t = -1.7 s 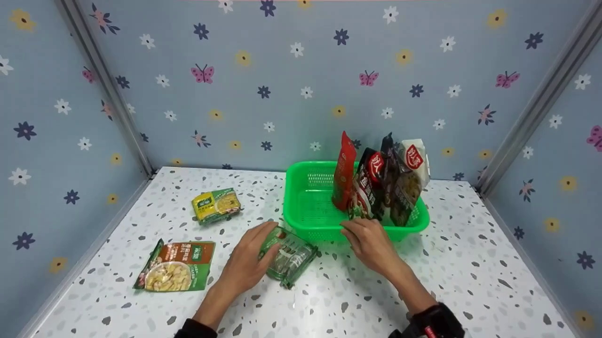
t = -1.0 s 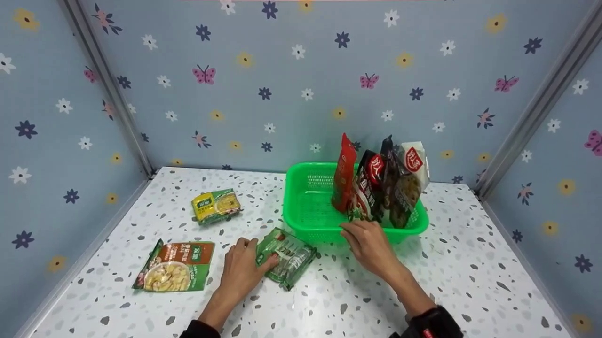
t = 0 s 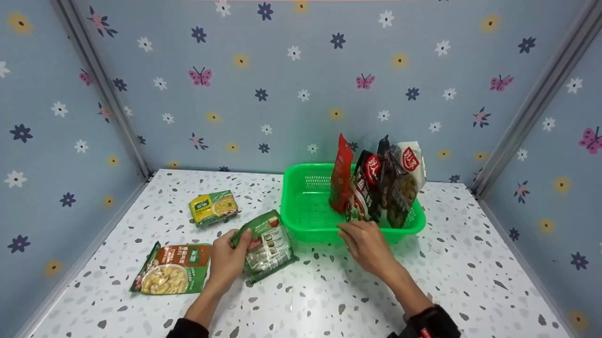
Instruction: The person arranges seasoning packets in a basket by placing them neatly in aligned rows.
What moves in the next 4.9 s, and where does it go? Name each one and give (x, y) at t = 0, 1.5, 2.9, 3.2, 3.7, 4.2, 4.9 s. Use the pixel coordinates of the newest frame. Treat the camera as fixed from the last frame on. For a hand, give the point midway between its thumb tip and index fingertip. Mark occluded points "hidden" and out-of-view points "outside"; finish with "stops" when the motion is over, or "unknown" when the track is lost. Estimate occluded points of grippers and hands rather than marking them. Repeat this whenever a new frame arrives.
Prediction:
green and red-orange soup seasoning packet: (266, 247) (319, 235) (338, 234) (340, 232) (340, 232) (339, 227) (329, 214)
left hand: (243, 234) (305, 217) (328, 233) (335, 238) (336, 241) (329, 233) (304, 217)
right hand: (330, 225) (339, 212) (348, 222) (351, 219) (353, 216) (353, 210) (324, 218)

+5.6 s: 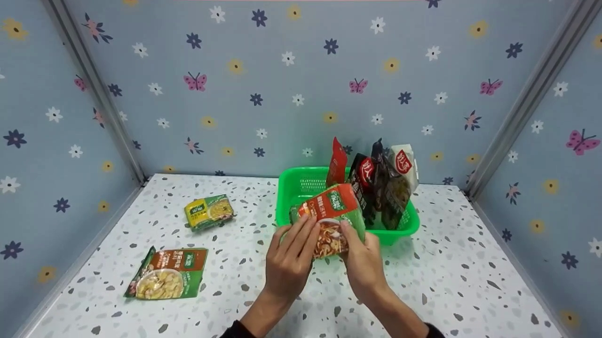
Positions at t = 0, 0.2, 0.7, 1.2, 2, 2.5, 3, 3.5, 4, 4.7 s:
green and red-orange soup seasoning packet: (331, 219) (333, 217) (345, 208) (355, 203) (355, 197) (334, 194) (327, 199) (323, 202) stops
right hand: (329, 216) (332, 212) (351, 203) (362, 196) (358, 192) (330, 189) (324, 194) (323, 202) (321, 204) (318, 208)

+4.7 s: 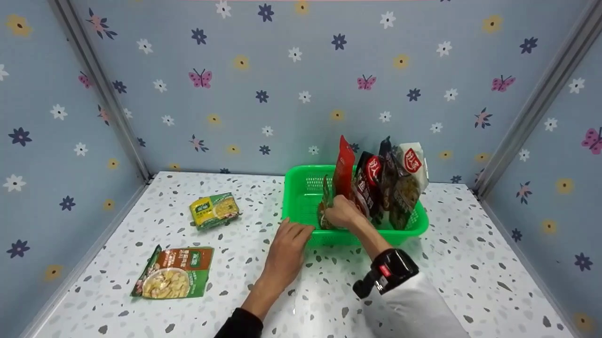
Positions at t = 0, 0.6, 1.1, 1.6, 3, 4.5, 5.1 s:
right hand: (324, 207) (329, 197) (331, 198) (332, 194) (328, 197) (324, 228) (325, 228)

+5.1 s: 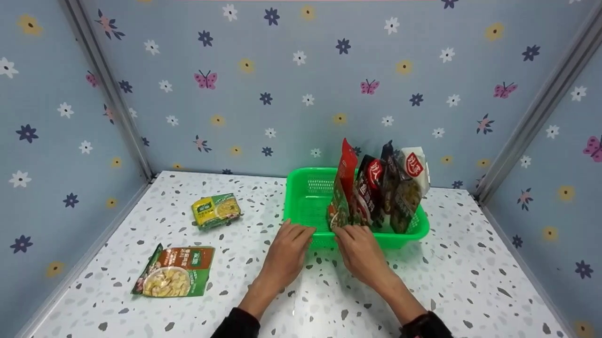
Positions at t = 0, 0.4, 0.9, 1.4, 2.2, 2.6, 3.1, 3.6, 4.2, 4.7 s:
yellow and green corn soup packet: (216, 210) (216, 210) (216, 210) (218, 209) (218, 207) (224, 207) (240, 197) (288, 216) (319, 239) (330, 248)
left hand: (308, 230) (281, 217) (204, 200) (199, 216) (203, 213) (208, 205) (222, 193) (267, 210) (298, 228) (308, 236)

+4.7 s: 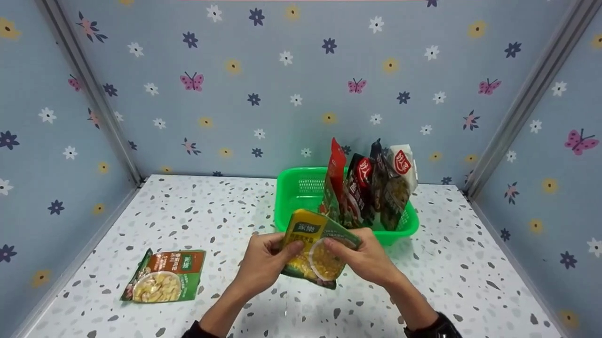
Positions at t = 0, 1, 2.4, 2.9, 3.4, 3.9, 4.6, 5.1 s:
yellow and green corn soup packet: (318, 248) (324, 246) (352, 215) (349, 201) (326, 200) (315, 205) (313, 209) (317, 211)
right hand: (319, 242) (338, 243) (356, 212) (353, 203) (330, 199) (315, 201) (316, 210) (317, 211)

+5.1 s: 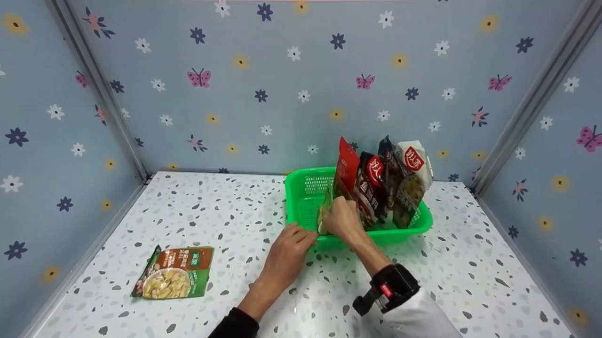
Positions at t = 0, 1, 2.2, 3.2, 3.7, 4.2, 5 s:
yellow and green corn soup packet: (325, 208) (326, 207) (327, 208) (311, 206) (309, 202) (311, 203) (324, 208)
right hand: (325, 208) (328, 207) (332, 207) (309, 209) (310, 209) (311, 208) (325, 204)

